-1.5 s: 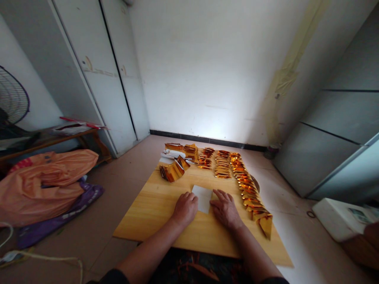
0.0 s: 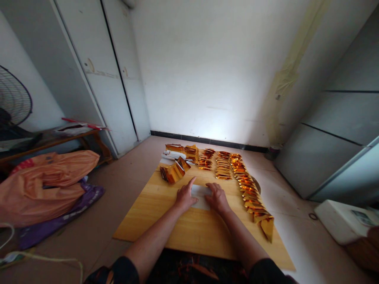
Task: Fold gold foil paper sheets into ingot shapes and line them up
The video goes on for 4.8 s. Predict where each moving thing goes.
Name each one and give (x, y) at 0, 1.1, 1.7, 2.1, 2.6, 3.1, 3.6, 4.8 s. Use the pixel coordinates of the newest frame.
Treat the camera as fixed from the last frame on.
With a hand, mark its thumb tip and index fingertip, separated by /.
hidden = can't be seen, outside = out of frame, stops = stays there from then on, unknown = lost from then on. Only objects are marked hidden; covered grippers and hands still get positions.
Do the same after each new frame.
left hand: (195, 199)/(195, 178) (198, 198)/(199, 201) (198, 202)/(199, 203) (199, 211)/(201, 203) (199, 207)/(201, 205) (198, 206)/(201, 205) (198, 205)/(201, 206) (197, 207)/(201, 208)
right hand: (208, 196)/(205, 185) (207, 200)/(204, 200) (211, 205)/(206, 205) (208, 210)/(205, 206) (207, 204)/(207, 207) (208, 207)/(205, 207) (207, 202)/(206, 204) (211, 201)/(206, 201)

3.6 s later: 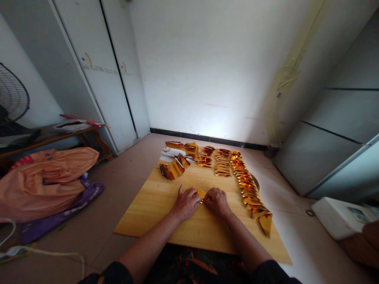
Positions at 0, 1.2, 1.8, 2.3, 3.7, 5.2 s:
right hand: (206, 198)/(206, 200) (210, 198)/(205, 197) (209, 198)/(205, 197) (205, 197)/(205, 197) (200, 202)/(198, 201) (200, 196)/(201, 198)

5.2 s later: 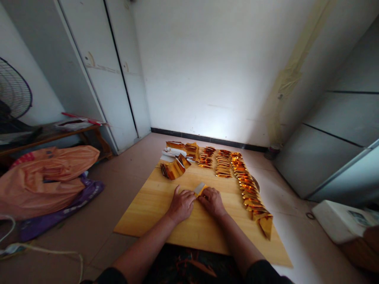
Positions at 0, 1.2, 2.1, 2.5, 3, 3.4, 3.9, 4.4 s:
left hand: (191, 203)/(197, 201) (191, 204)/(200, 200) (192, 204)/(199, 202) (192, 204)/(200, 202) (191, 204)/(199, 202) (191, 205)/(199, 202) (193, 203)/(197, 203) (190, 191)/(192, 194)
right hand: (200, 197)/(201, 199) (202, 195)/(201, 197) (201, 197)/(201, 197) (207, 198)/(201, 196) (204, 196)/(201, 196) (202, 195)/(202, 195) (205, 196)/(201, 195) (198, 202)/(195, 204)

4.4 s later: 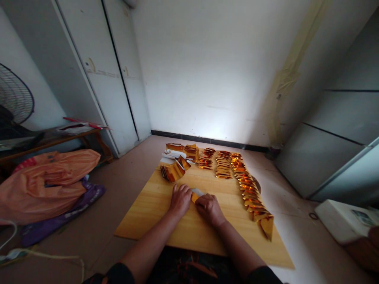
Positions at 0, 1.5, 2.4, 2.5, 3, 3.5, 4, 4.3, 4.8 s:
left hand: (190, 193)/(192, 195) (196, 201)/(194, 204) (194, 199)/(194, 204) (194, 200)/(193, 204) (192, 202)/(196, 204) stops
right hand: (199, 204)/(196, 206) (199, 204)/(197, 205) (197, 201)/(198, 204) (197, 201)/(197, 204) (202, 201)/(200, 202) (202, 196)/(202, 199) (202, 197)/(202, 198) (205, 198)/(201, 196) (201, 198)/(200, 195)

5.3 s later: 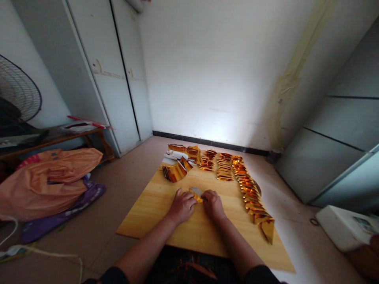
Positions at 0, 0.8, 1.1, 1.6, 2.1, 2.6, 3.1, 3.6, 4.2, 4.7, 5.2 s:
right hand: (205, 198)/(201, 199) (200, 208)/(197, 204) (200, 206)/(198, 205) (200, 202)/(196, 203) (199, 200)/(198, 204) (199, 200)/(199, 203) (200, 203)/(198, 206) (200, 198)/(200, 201) (201, 200)/(200, 200) (204, 202)/(200, 201) (202, 200)/(200, 196)

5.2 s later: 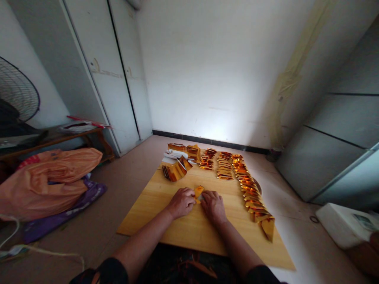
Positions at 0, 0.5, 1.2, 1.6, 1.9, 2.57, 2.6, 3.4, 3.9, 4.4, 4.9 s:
left hand: (192, 203)/(196, 206) (191, 202)/(194, 205) (191, 204)/(198, 204) (196, 197)/(198, 195) (198, 196)/(199, 194) (197, 198)/(198, 197) (196, 198)/(198, 197) (193, 199)/(196, 198) (193, 202)/(195, 198) (193, 197)/(195, 196) (193, 193)/(193, 194)
right hand: (203, 199)/(201, 195) (199, 202)/(200, 198) (202, 199)/(203, 196) (204, 200)/(203, 197) (203, 198)/(202, 197) (202, 199)/(200, 196) (202, 199)/(200, 196) (201, 198)/(199, 200) (199, 205)/(198, 206) (203, 200)/(201, 201) (203, 197)/(202, 197)

